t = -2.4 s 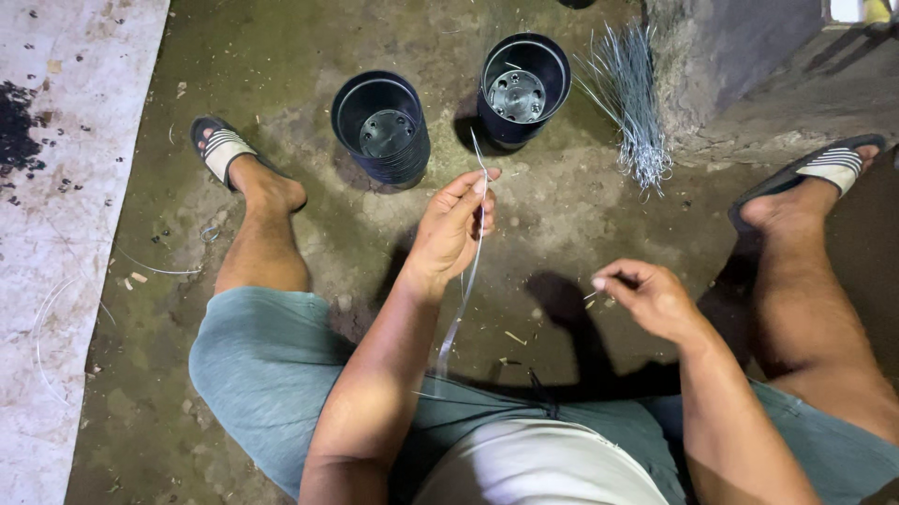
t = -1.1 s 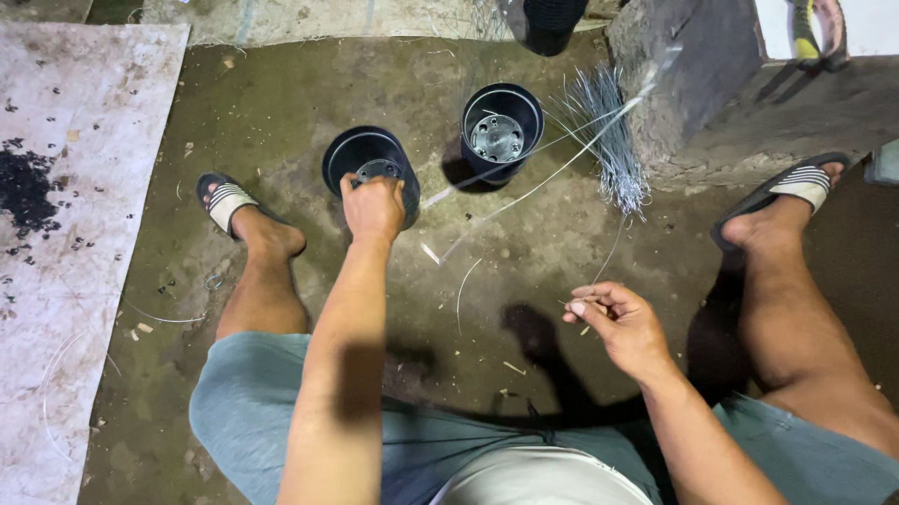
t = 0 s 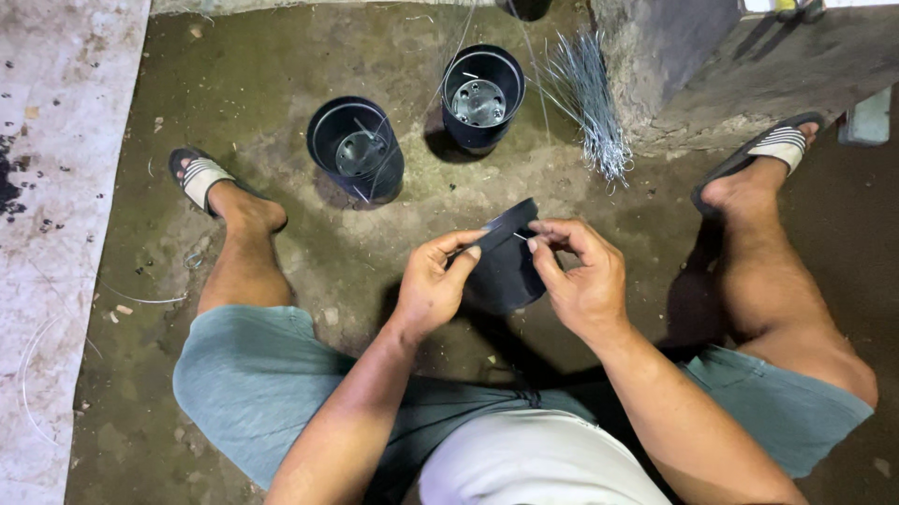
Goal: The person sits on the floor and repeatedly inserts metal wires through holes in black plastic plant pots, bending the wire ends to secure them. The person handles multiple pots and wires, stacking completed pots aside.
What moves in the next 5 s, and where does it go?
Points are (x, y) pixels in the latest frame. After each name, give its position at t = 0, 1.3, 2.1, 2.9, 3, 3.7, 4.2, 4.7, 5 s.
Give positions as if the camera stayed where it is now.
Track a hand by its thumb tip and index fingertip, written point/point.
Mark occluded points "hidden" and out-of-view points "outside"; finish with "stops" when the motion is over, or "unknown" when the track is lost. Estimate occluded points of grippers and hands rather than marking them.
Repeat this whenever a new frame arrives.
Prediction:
black plastic plant pot: (501, 261) (485, 239) (515, 299) (518, 315) (518, 315) (523, 335) (509, 324) (517, 356) (518, 354)
three-strand metal wire hanger: (539, 91) (454, 175) (526, 192) (490, 211) (485, 212) (523, 215) (488, 222) (504, 228) (523, 234)
left hand: (479, 251)/(493, 237) (503, 275)/(507, 258) (522, 302)/(524, 298) (511, 324)/(515, 322) (511, 320)/(515, 318) (517, 321)/(521, 302) (507, 304)/(509, 308) (517, 317)/(516, 317) (530, 317)/(533, 314)
right hand: (535, 243)/(539, 225) (516, 270)/(516, 251) (525, 310)/(529, 293) (522, 330)/(531, 323) (522, 333)/(534, 321) (521, 309)/(521, 314) (525, 325)/(526, 325) (513, 336)/(526, 334) (511, 327)/(524, 330)

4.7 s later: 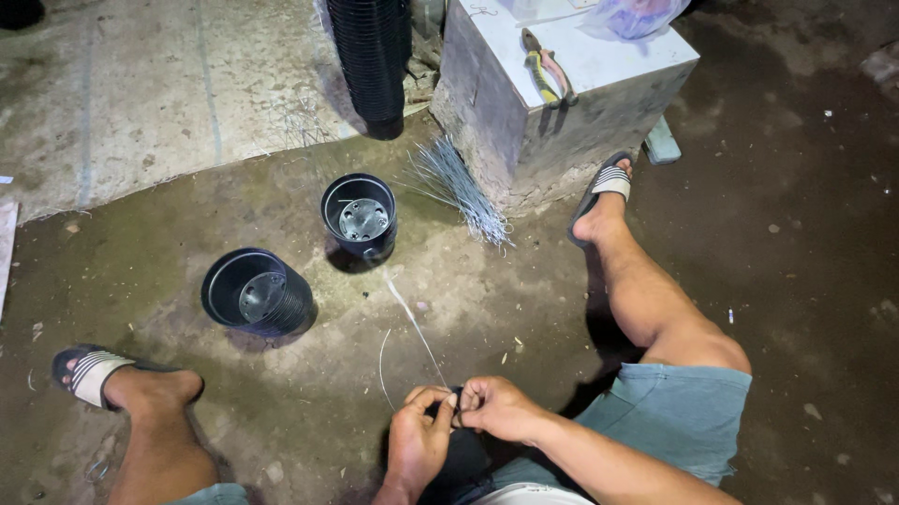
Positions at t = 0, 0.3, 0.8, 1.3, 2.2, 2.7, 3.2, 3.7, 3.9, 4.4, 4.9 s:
black plastic plant pot: (458, 440) (458, 439) (450, 435) (446, 410) (450, 420) (472, 408) (442, 375) (441, 374) (440, 372) (438, 375) (445, 400)
three-strand metal wire hanger: (414, 323) (432, 323) (443, 348) (432, 297) (442, 285) (427, 288) (376, 285) (403, 270) (389, 280) (384, 288) (397, 303)
left hand: (451, 401)/(451, 401) (460, 398)/(462, 394) (453, 388)/(453, 387) (382, 356)/(362, 346) (408, 357)/(406, 351) (410, 387)/(418, 395) (428, 359)/(432, 361) (432, 371)/(434, 359) (433, 372)/(434, 358) (434, 373)/(434, 360) (442, 375)/(446, 370)
right hand: (459, 419)/(469, 413) (455, 411)/(467, 409) (473, 421)/(471, 415) (484, 407)/(485, 405) (497, 402)/(499, 401) (525, 360)/(526, 366) (475, 376)/(471, 379) (460, 351)/(462, 348) (453, 353)/(456, 348) (447, 360)/(451, 353) (445, 382)/(448, 368)

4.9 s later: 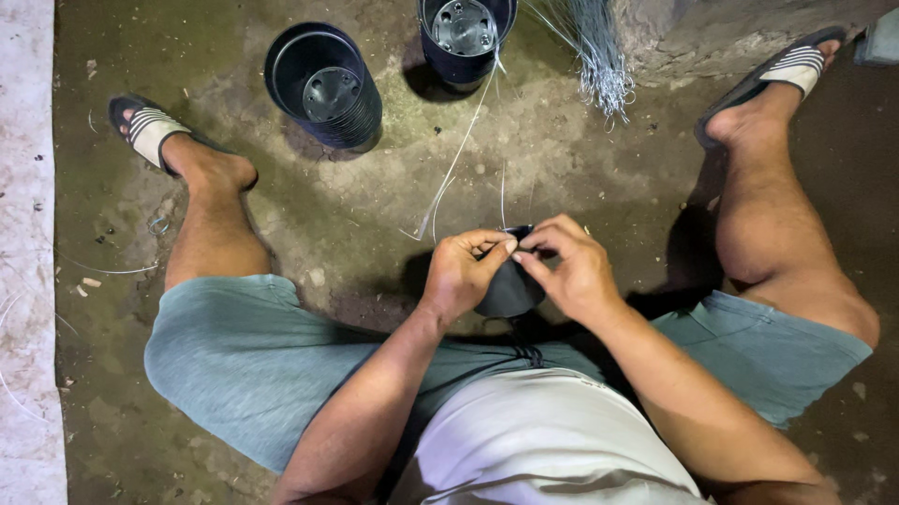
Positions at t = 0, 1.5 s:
three-strand metal wire hanger: (485, 147) (531, 146)
left hand: (511, 246)/(515, 241) (524, 266)/(524, 237)
right hand: (517, 256)/(525, 242) (532, 259)/(531, 260)

